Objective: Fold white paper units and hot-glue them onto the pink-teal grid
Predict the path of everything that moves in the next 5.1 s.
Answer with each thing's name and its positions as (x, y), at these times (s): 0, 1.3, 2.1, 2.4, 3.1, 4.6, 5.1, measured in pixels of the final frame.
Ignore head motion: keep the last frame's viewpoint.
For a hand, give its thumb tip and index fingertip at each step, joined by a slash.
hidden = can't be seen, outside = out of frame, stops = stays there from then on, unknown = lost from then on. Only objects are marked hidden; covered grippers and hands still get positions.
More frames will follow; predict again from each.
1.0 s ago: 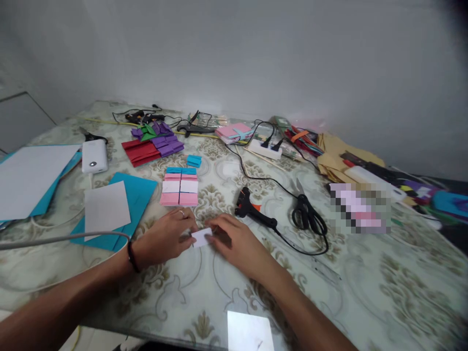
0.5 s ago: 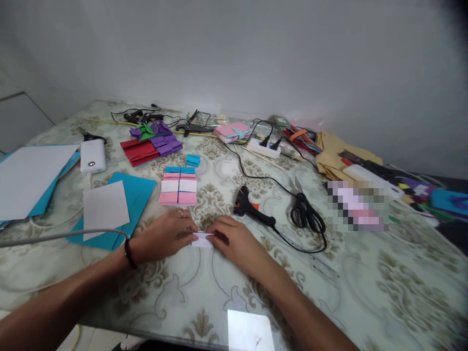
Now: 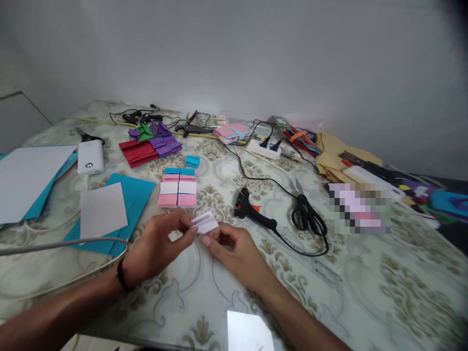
small folded white paper unit: (205, 223) (206, 227) (205, 227) (204, 225) (205, 228) (206, 235) (207, 235)
left hand: (194, 229)/(192, 235) (199, 234)/(192, 240) (197, 235)/(192, 241) (196, 233)/(190, 239) (201, 237)/(194, 243) (202, 227)/(197, 236) (203, 228)/(200, 237)
right hand: (202, 237)/(214, 247) (205, 239)/(209, 248) (208, 242)/(212, 249) (208, 239)/(209, 246) (207, 240)/(213, 250) (221, 223)/(221, 232) (223, 220)/(223, 226)

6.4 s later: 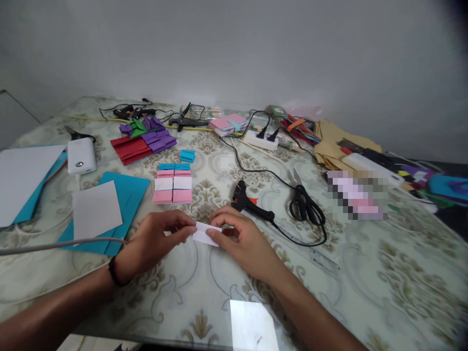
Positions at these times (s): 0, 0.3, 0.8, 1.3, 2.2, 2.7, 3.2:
small folded white paper unit: (206, 234) (206, 236) (208, 232) (209, 242) (197, 246) (202, 244) (204, 236)
left hand: (195, 227)/(195, 231) (192, 228)/(191, 235) (184, 217)/(181, 229) (198, 244)/(199, 238) (190, 244)/(192, 252) (198, 246)/(201, 244) (195, 235)/(198, 229)
right hand: (208, 228)/(211, 236) (207, 231)/(210, 238) (208, 227)/(210, 235) (212, 234)/(207, 226) (200, 257)/(202, 246) (203, 243)/(202, 249) (204, 240)/(207, 246)

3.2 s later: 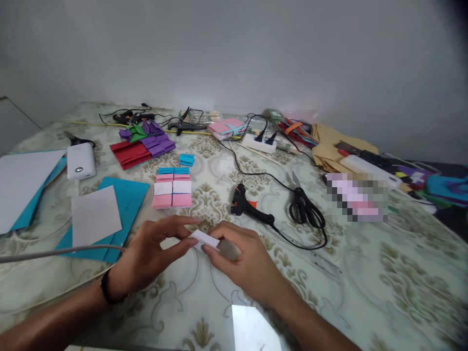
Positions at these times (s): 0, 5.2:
small folded white paper unit: (204, 241) (197, 234)
left hand: (194, 240)/(198, 234) (198, 236)/(190, 246)

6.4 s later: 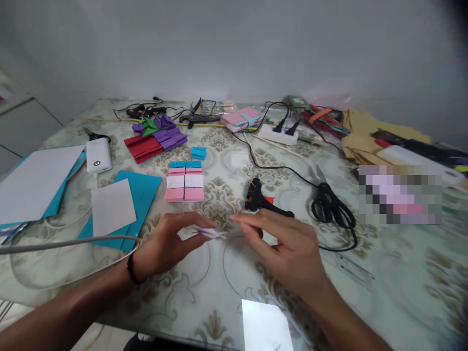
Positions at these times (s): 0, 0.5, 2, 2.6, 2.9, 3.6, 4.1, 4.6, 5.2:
small folded white paper unit: (209, 232) (209, 237) (212, 251) (210, 246) (214, 247) (212, 234) (212, 231) (206, 238) (222, 227)
pink, white and teal paper grid: (185, 182) (185, 182) (185, 182) (185, 182) (185, 182) (185, 182) (185, 182) (185, 182) (198, 207)
left hand: (210, 235)/(214, 233) (212, 239)/(213, 240) (216, 254)/(213, 265) (213, 237)/(202, 259) (210, 235)/(199, 260) (203, 226)/(203, 248) (211, 234)/(213, 228) (188, 207)/(188, 188) (198, 227)/(193, 210)
right hand: (243, 220)/(230, 218) (222, 241)/(218, 234) (214, 249)/(215, 257) (217, 238)/(234, 258) (211, 243)/(228, 261) (218, 231)/(222, 244) (216, 233)/(212, 226) (212, 237)/(209, 242) (222, 239)/(228, 229)

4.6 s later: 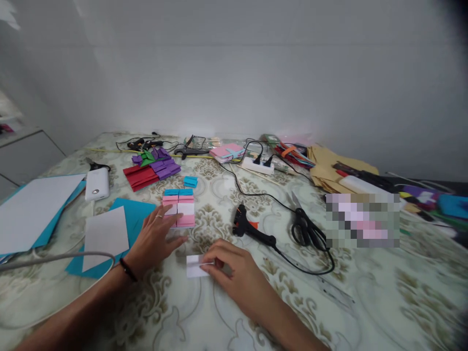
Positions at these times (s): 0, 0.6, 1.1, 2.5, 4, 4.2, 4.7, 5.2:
small folded white paper unit: (198, 265) (211, 252) (226, 251) (209, 266) (193, 234) (193, 234) (196, 238) (196, 237)
pink, white and teal paper grid: (178, 209) (192, 233) (189, 267) (186, 253) stops
black hot glue gun with orange trigger: (249, 228) (249, 228) (249, 228) (248, 226) (228, 257) stops
left hand: (182, 233)/(182, 215) (191, 254)/(186, 237) (158, 277)/(202, 247) (199, 266)/(201, 268) (186, 238)/(184, 247) (186, 238)/(184, 248) (188, 243)/(186, 252) (188, 243)/(185, 253)
right hand: (203, 263)/(200, 269) (211, 264)/(217, 254) (231, 251)/(221, 248) (239, 235)/(235, 224) (217, 270)/(230, 269) (216, 270)/(232, 268) (216, 269)/(232, 271) (221, 267)/(233, 268)

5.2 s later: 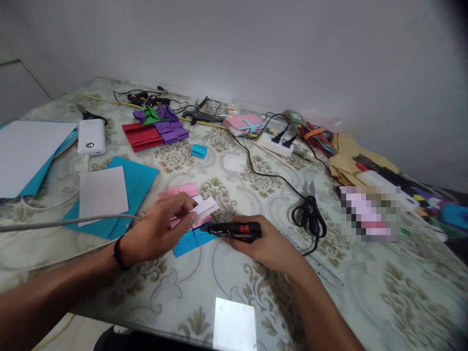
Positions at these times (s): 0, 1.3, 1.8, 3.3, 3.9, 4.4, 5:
black hot glue gun with orange trigger: (233, 230) (247, 225) (249, 227) (238, 235) (231, 233) (232, 233) (234, 236)
right hand: (223, 239)/(236, 242) (238, 234)/(246, 238) (241, 239)/(249, 242) (228, 248)/(244, 246) (221, 245)/(237, 247) (222, 246)/(236, 247) (225, 248)/(240, 249)

